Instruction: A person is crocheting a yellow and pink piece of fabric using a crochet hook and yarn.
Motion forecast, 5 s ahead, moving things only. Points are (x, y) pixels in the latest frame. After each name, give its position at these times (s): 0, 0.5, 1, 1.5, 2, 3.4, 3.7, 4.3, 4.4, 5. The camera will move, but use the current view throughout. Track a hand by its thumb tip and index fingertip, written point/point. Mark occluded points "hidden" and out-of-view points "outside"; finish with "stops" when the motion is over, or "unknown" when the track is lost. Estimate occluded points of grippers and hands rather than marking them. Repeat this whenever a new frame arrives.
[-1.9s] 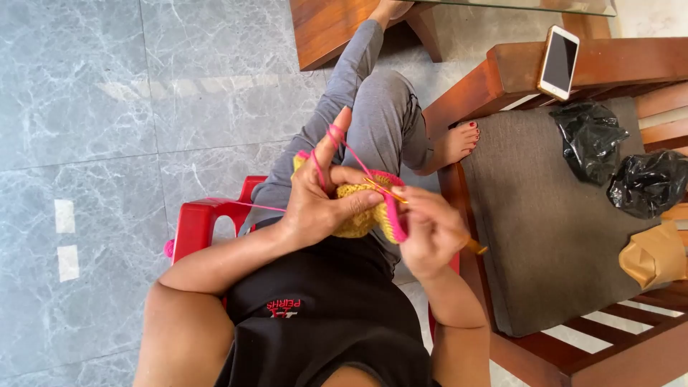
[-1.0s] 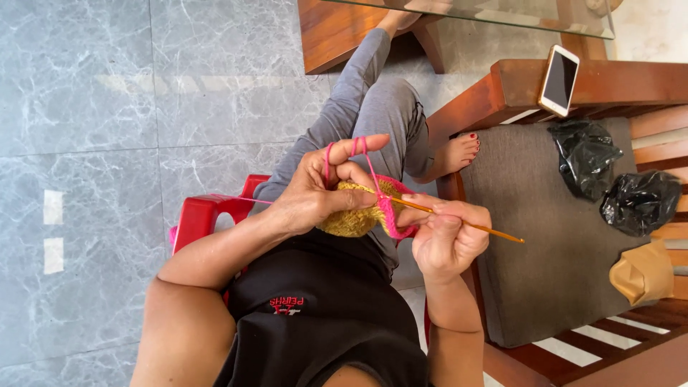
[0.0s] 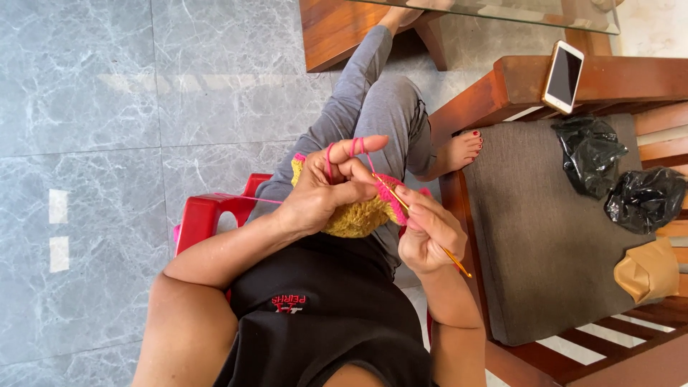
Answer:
gold crochet hook: (424, 226) (441, 232) (440, 231) (424, 205) (436, 196) (435, 242) (394, 199) (422, 210) (433, 204) (429, 218)
yellow and pink crochet piece: (359, 211) (362, 209) (357, 213) (351, 218) (365, 214) (367, 210) (361, 215) (360, 216) (360, 216) (377, 220)
left hand: (377, 191)/(379, 140) (369, 190)/(381, 154) (362, 207)/(387, 169) (387, 218)/(400, 174) (335, 181)/(330, 198) (383, 201)/(391, 158) (387, 213)/(395, 152) (387, 216)/(390, 188) (386, 216)/(389, 187) (353, 245)/(375, 108)
right hand: (412, 225)/(411, 211) (441, 232)/(435, 220) (438, 232)/(427, 222) (425, 200)/(417, 198) (443, 190)/(432, 196) (417, 219)/(416, 215) (399, 220)/(397, 220) (416, 202)/(408, 202) (438, 199)/(423, 197) (424, 217)/(413, 217)

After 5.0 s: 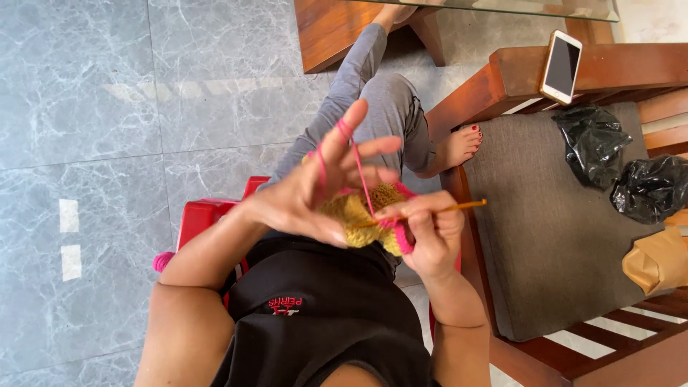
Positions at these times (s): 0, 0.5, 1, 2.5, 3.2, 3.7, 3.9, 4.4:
gold crochet hook: (421, 213) (394, 216) (438, 228) (432, 223) (437, 221) (431, 190) (445, 193) (439, 212)
yellow and pink crochet piece: (370, 217) (359, 209) (363, 213) (357, 210) (355, 212) (356, 216) (366, 215) (358, 220)
left hand: (342, 243)/(360, 105) (380, 208)/(342, 113) (373, 209)/(356, 108) (364, 192)/(365, 130) (359, 206)/(382, 155) (383, 209)/(389, 134) (349, 172)/(343, 180) (371, 216)/(354, 103)
right hand: (416, 212)/(406, 213) (386, 210)/(390, 206) (434, 227)/(437, 220) (427, 224)/(421, 213) (441, 221)/(429, 214) (439, 187)/(424, 186) (451, 186)/(434, 192) (440, 213)/(433, 208)

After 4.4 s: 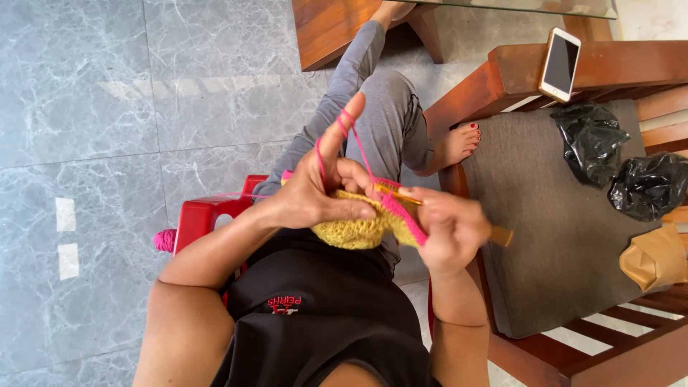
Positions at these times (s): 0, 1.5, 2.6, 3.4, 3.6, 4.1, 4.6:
gold crochet hook: (441, 212) (446, 198) (430, 212) (415, 222) (443, 236) (424, 197) (443, 206)
left hand: (372, 216)/(356, 101) (369, 211)/(373, 122) (379, 212)/(383, 143) (381, 215)/(386, 138) (372, 209)/(382, 143) (385, 221)/(396, 164) (321, 186)/(365, 179)
right hand: (441, 212)/(434, 207) (460, 196)/(445, 192) (433, 213)/(417, 208) (401, 221)/(400, 213) (439, 237)/(434, 225) (429, 196)/(418, 191) (454, 203)/(437, 204)

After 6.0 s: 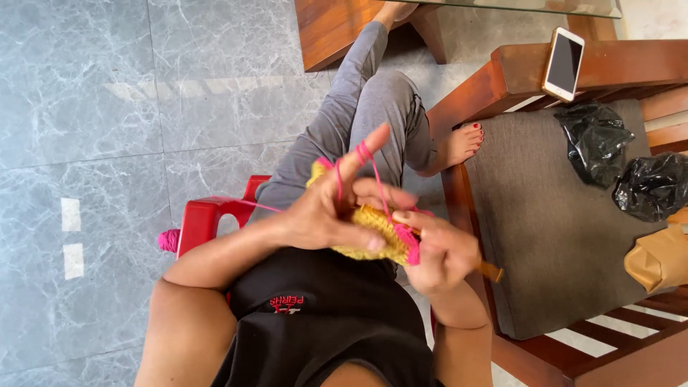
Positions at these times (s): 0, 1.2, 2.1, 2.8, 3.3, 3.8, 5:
gold crochet hook: (441, 243) (434, 251) (446, 236) (367, 125) (409, 176) (426, 182) (441, 183)
yellow and pink crochet piece: (368, 228) (355, 224) (352, 223) (285, 141) (322, 177) (346, 193) (355, 196)
left hand: (384, 253)/(381, 128) (377, 220)/(393, 151) (358, 221)/(392, 176) (306, 148)/(271, 106) (396, 202)/(397, 143) (366, 185)/(365, 175) (376, 190)/(383, 141)
right hand: (433, 237)/(409, 228) (427, 255)/(426, 242) (448, 239)/(434, 232) (355, 127)/(342, 125) (406, 170)/(397, 171) (429, 179)/(418, 179) (462, 178)/(443, 177)

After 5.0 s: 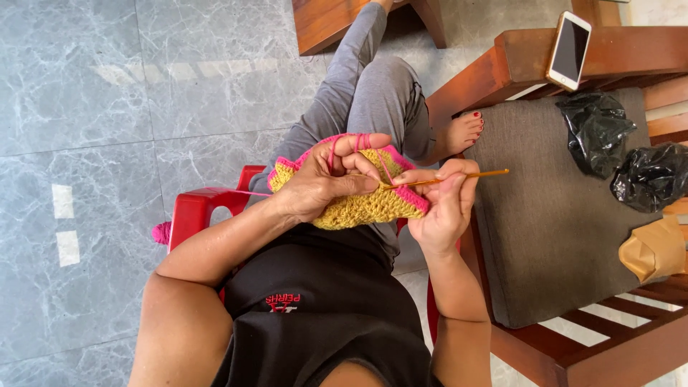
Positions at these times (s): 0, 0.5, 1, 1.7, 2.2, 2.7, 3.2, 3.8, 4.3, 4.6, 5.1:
gold crochet hook: (445, 180) (400, 211) (454, 214) (433, 193) (415, 213) (443, 220) (424, 188) (431, 191) (395, 214) (438, 224) (421, 204)
yellow and pink crochet piece: (355, 193) (356, 188) (359, 196) (363, 196) (359, 190) (362, 196) (354, 199) (365, 204) (359, 191) (365, 198) (347, 195)
left hand: (377, 187)/(384, 135) (379, 185)/(378, 132) (375, 187)/(374, 163) (359, 141)/(341, 140) (388, 199)/(372, 122) (374, 197)/(384, 139) (384, 208)/(395, 153) (331, 206)/(378, 135) (388, 218)/(380, 128) (370, 202)/(389, 138) (391, 211)/(399, 156)
right hand: (467, 175)/(447, 173) (390, 207)/(390, 200) (459, 207)/(452, 211) (441, 187)/(426, 191) (403, 205)/(401, 200) (439, 219)/(433, 209) (433, 184)/(419, 181) (440, 188)/(423, 187) (389, 218)/(384, 215) (434, 228)/(426, 215) (423, 204)/(412, 196)

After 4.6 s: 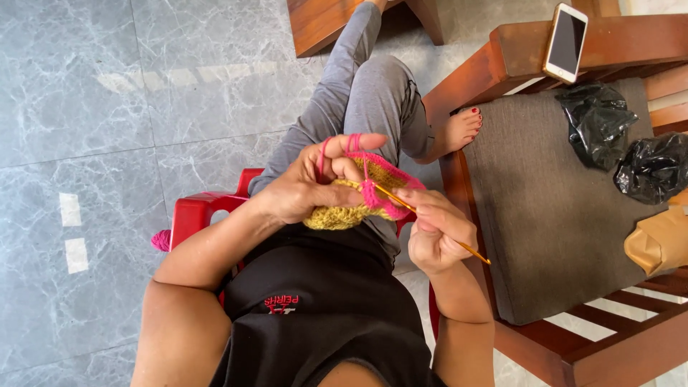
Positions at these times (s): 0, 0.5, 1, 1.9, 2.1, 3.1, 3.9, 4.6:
gold crochet hook: (432, 223) (415, 203) (422, 192) (425, 225) (446, 217) (428, 237) (459, 216) (381, 195)
yellow and pink crochet piece: (359, 198) (342, 195) (358, 204) (365, 205) (365, 210) (366, 208) (372, 212) (353, 208)
left hand: (364, 202)/(381, 138) (386, 210)/(392, 155) (351, 151)/(358, 114) (372, 218)/(355, 104) (368, 216)/(373, 123) (371, 212)/(372, 124) (366, 206)/(368, 120) (382, 223)/(365, 124)
right hand: (428, 226)/(421, 213) (416, 203)/(407, 195) (432, 186)/(417, 190) (414, 226)/(415, 218) (451, 213)/(416, 209) (404, 223)/(400, 225) (474, 215)/(456, 213) (377, 220)/(380, 214)

